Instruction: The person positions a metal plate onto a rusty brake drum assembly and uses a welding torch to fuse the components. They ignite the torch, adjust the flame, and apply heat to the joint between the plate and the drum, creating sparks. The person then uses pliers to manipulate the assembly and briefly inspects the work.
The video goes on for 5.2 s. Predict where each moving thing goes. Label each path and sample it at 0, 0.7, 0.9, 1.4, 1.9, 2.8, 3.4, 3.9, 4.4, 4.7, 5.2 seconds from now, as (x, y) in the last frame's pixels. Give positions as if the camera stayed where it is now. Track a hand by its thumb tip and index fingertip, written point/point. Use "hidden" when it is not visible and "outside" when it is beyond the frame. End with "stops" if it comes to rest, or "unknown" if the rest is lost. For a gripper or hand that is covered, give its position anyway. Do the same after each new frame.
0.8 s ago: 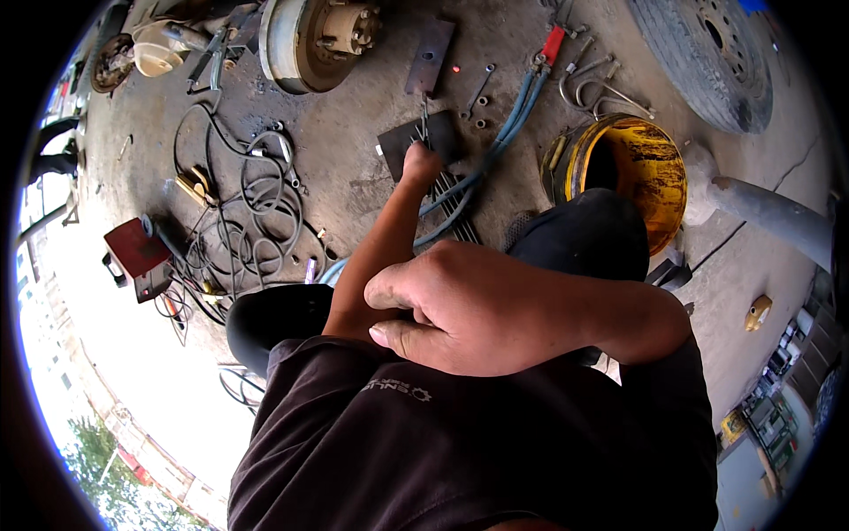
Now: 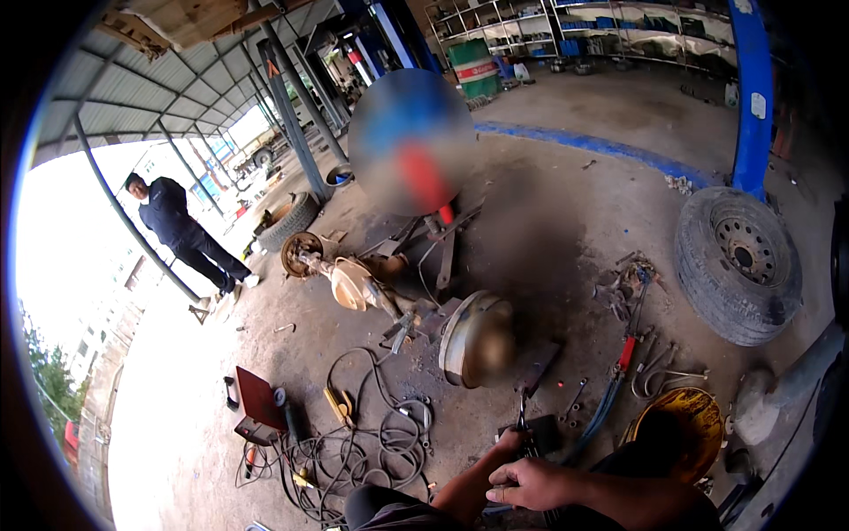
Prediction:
dark metal plate with hole: (540, 365) (497, 272) (476, 261) (422, 321) (414, 419) (426, 431) (426, 382) outside hidden hidden outside
slip-joint pliers with dark handles: (521, 417) (478, 341) (451, 338) (374, 413) (411, 506) (416, 505) (421, 506) (363, 474) (334, 135) (392, 165) (349, 60)
small steel wrench: (574, 400) (574, 400) (574, 400) (574, 400) (574, 400) (580, 398) (563, 454) hidden (736, 288) (661, 189) (580, 121)
left hand: (533, 430)/(530, 436) (492, 364)/(489, 366) (458, 366)/(457, 365) (393, 448)/(394, 441) (436, 526)/(436, 523) (445, 524)/(442, 522) (453, 527)/(451, 526) (407, 527)/outside (373, 155)/(367, 165) (425, 173)/(421, 180) (368, 54)/(368, 60)
right hand: (486, 498)/(489, 483) (472, 490)/(480, 478) (479, 492)/(489, 490) outside (564, 460)/(570, 456) (574, 407)/(585, 405) (574, 445)/(571, 450) unknown

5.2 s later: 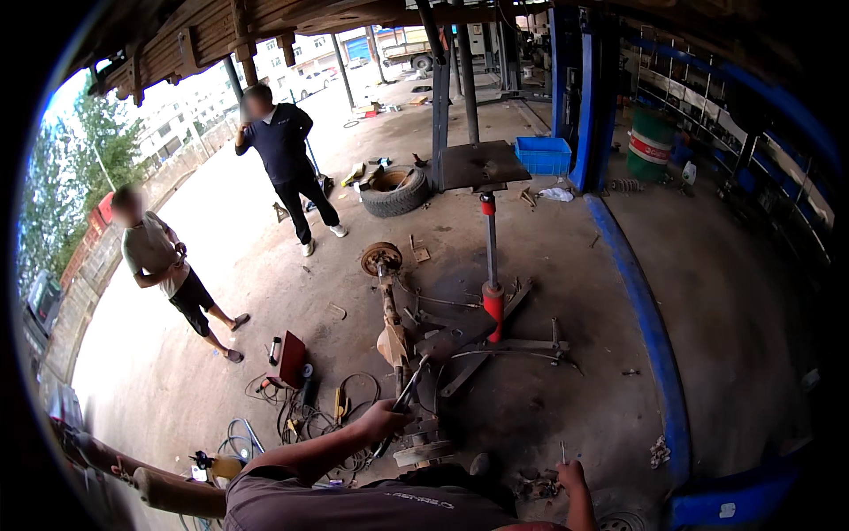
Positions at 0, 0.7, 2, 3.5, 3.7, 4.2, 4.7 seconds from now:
dark metal plate with hole: (440, 346) (390, 208) (388, 2) outside outside (426, 0) (425, 227)
slip-joint pliers with dark handles: (409, 389) (319, 336) (287, 61) (248, 54) (266, 48) (263, 64) (398, 380)
small steel wrench: (562, 455) (459, 232) (421, 58) (441, 45) (440, 42) (444, 27) (468, 178)
left hand: (412, 416)/(409, 420) (337, 389)/(339, 391) (283, 41)/(301, 166) (201, 48)/(240, 117) (187, 49)/(225, 50) (232, 20)/(275, 168) (456, 423)/(437, 410)
right hand: (557, 465)/(558, 470) (469, 246)/(467, 240) (436, 54)/(425, 49) (467, 37)/(452, 22) (464, 36)/(452, 23) (466, 29)/(468, 43) (476, 184)/(480, 187)

